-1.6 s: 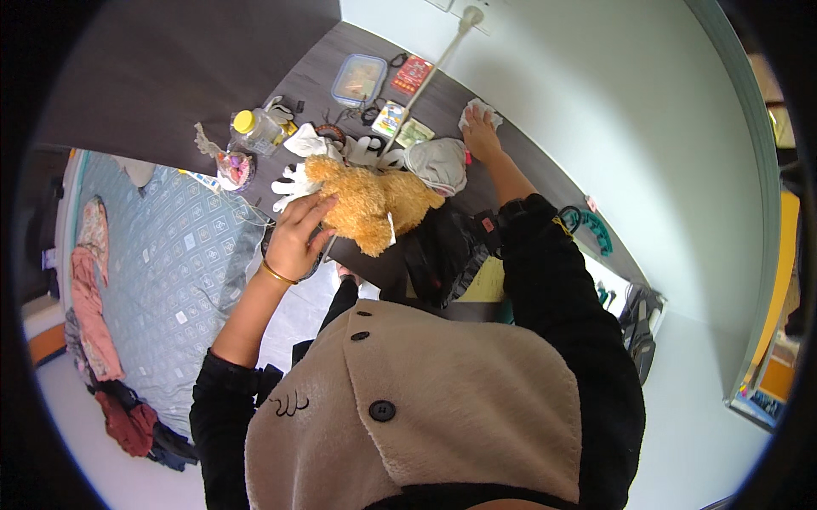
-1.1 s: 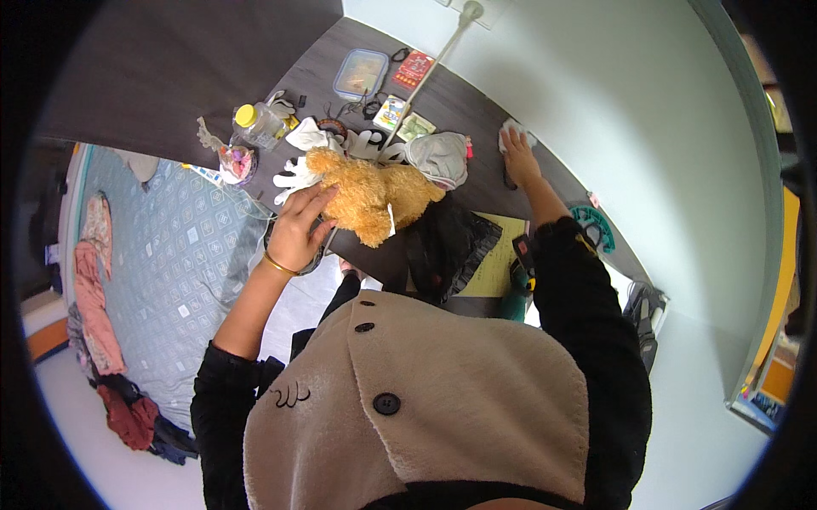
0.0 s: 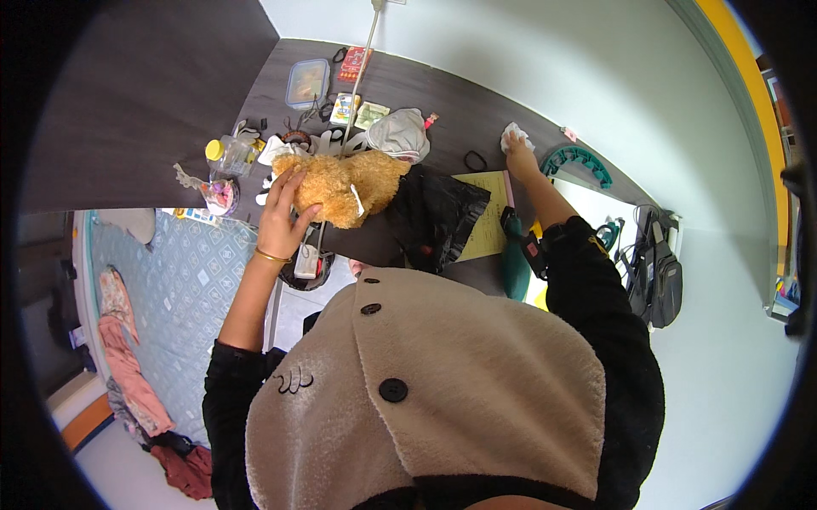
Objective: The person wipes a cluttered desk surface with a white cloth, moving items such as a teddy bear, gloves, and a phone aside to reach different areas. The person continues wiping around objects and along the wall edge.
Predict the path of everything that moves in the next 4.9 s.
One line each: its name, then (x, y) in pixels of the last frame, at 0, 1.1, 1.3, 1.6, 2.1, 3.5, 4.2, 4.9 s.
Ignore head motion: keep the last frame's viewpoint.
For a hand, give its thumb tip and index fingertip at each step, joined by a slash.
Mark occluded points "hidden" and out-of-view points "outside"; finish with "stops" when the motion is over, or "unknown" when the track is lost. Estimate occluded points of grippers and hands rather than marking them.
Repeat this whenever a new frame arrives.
white wiping cloth: (514, 135) (496, 140) (491, 134) (494, 133) (524, 139) (442, 106) (512, 141) (439, 117)
left hand: (316, 206)/(302, 172) (284, 188)/(273, 164) (281, 189)/(269, 168) (284, 188)/(272, 166) (287, 189)/(275, 167) (304, 203)/(293, 179) (284, 188)/(282, 166) (260, 228)/(254, 223)
right hand: (512, 149)/(507, 134) (511, 128)/(517, 124) (494, 145)/(500, 134) (501, 139)/(499, 135) (524, 146)/(520, 143) (453, 110)/(443, 109) (522, 140)/(514, 127) (452, 116)/(438, 102)

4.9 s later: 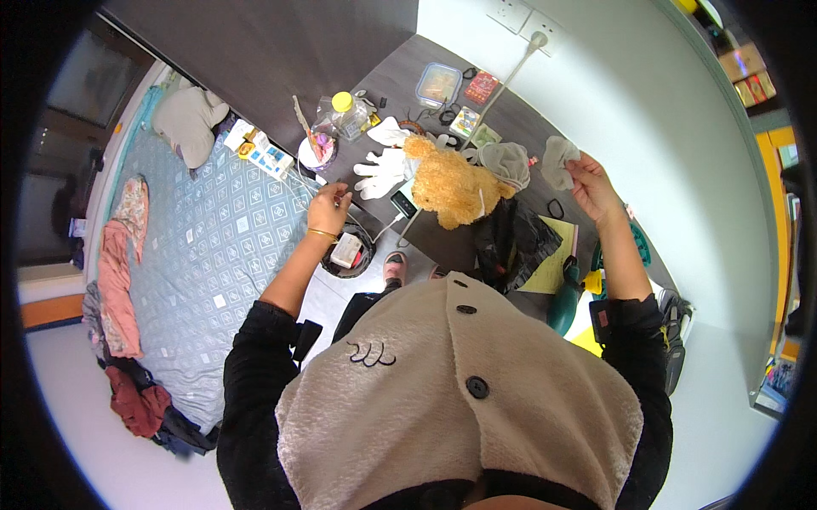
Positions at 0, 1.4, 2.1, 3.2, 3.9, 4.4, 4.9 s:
white wiping cloth: (559, 162) (382, 87) (365, 91) (403, 96) (431, 52) (418, 46) (426, 54)
left hand: (350, 195)/(345, 188) (371, 161)/(367, 163) stops
right hand: (570, 165)/(563, 150) (395, 90)/(379, 87) (380, 87)/(363, 88) (413, 95)/(408, 90) (433, 50)/(429, 46) (420, 47)/(415, 45) (428, 54)/(420, 50)

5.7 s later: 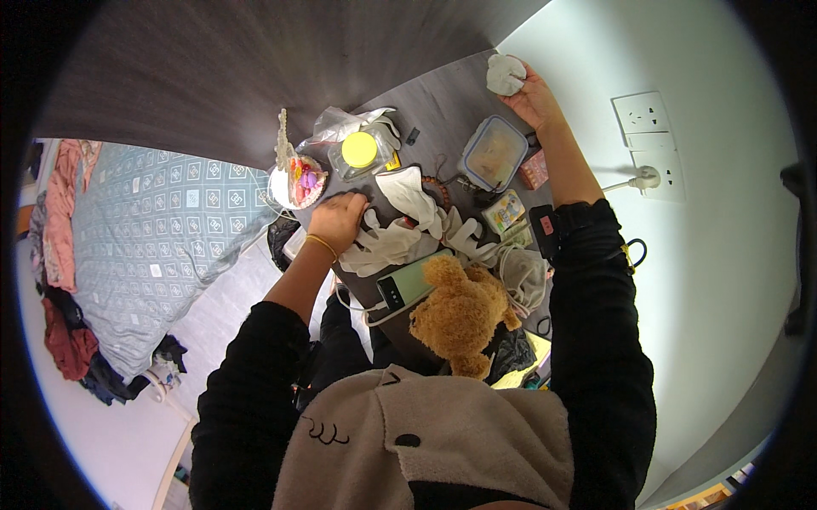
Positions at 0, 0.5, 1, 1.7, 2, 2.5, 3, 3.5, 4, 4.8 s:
white wiping cloth: (504, 74) (504, 74) (474, 68) (494, 68) (519, 110) (511, 110) (533, 137) (461, 109) (553, 152) (546, 134)
clear lidded plastic container: (494, 153) (494, 153) (494, 153) (494, 153) (494, 153) (494, 153) (494, 153) (470, 94) (463, 89) (463, 89)
red packet: (535, 170) (535, 170) (535, 170) (535, 170) (535, 170) (535, 170) (535, 170) (535, 170) (541, 169) (503, 156)
right hand: (511, 76)/(506, 56) (513, 74)/(510, 65) (471, 68)/(481, 61) (498, 70)/(495, 69) (523, 112)/(519, 106) (511, 117)/(510, 106) (533, 132)/(533, 129) (470, 103)/(471, 97) (559, 141)/(558, 140) (550, 123)/(552, 121)

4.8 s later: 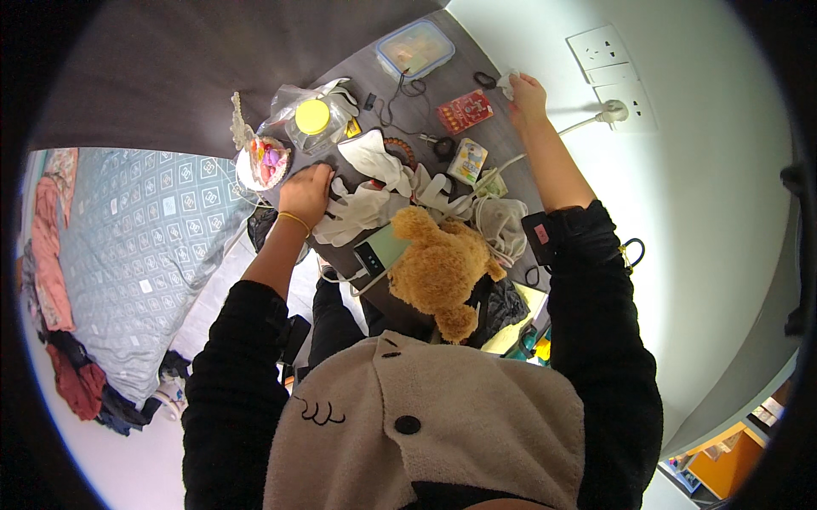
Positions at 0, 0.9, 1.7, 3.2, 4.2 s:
white wiping cloth: (507, 84) (461, 124) (476, 137) (442, 134) (432, 120)
black hair tie: (485, 80) hidden hidden (276, 225) (275, 224)
thick black hair tie: (444, 149) (444, 149) (457, 147) (277, 228) (275, 228)
left hand: (332, 175)/(326, 174) (333, 175)/(327, 173) (333, 173)/(325, 174) (287, 219)/(287, 202) (287, 219)/(287, 202)
right hand: (510, 73)/(512, 71) (463, 121)/(462, 113) (481, 134)/(476, 126) (446, 146)/(447, 139) (439, 132)/(435, 129)

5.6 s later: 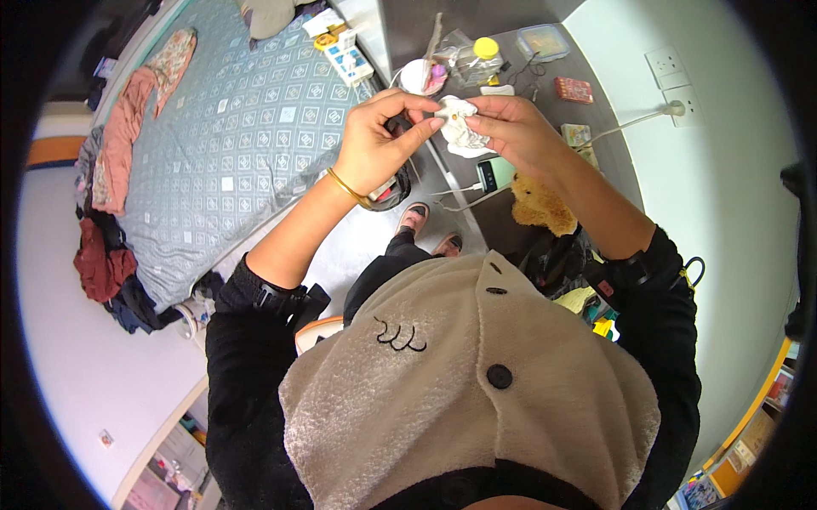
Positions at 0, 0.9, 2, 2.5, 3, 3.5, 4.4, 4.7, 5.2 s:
white wiping cloth: (457, 122) (384, 148) (629, 189) (602, 146) (585, 127) (588, 92) (595, 109) (599, 100) (637, 231)
small colorful card box: (576, 135) (576, 135) (576, 135) (576, 135) (575, 131) (573, 90) stops
black hair tie: (398, 125) (329, 167) (386, 148) (390, 164) (387, 167) hidden hidden hidden hidden
thick black hair tie: (398, 125) (329, 167) (386, 148) (390, 164) (387, 167) (384, 178) (384, 175) (384, 178) (398, 161)
left hand: (436, 125)/(437, 111) (347, 167)/(341, 164) (405, 150)/(399, 149) (403, 164)/(405, 156) (401, 167)/(401, 160) (397, 178)/(395, 171) (400, 177)/(399, 169) (399, 179)/(399, 170) (414, 163)/(415, 156)
right hand: (467, 120)/(447, 112) (385, 145)/(377, 142) (632, 190)/(630, 184) (598, 146)/(601, 133) (573, 146)/(578, 121) (569, 105)/(583, 86) (594, 116)/(592, 113) (595, 108)/(592, 105) (633, 227)/(633, 226)

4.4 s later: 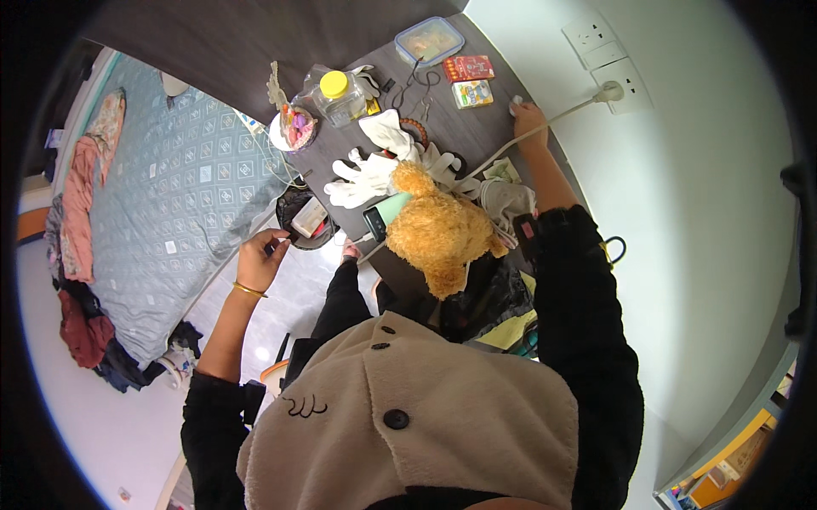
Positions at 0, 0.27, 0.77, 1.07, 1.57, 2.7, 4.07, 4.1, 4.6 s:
white wiping cloth: (516, 105) (521, 93) (587, 233) (527, 143) (564, 212) (555, 245) (561, 255) (560, 255) (535, 248)
thick black hair tie: (271, 246) (270, 250) (280, 229) (277, 235) (280, 220) hidden hidden hidden hidden
left hand: (286, 244)/(285, 235) (285, 247)/(284, 237) (296, 227)/(296, 219) (293, 231)/(293, 224) (296, 218)/(295, 212) (416, 125)/(401, 121) unknown
right hand: (516, 114)/(514, 110) (517, 103)/(514, 100) (581, 229)/(582, 227) (527, 154)/(525, 151) (563, 221)/(561, 219) (548, 249)/(547, 244) (548, 255)/(548, 253) (553, 256)/(552, 254) (534, 260)/(533, 254)

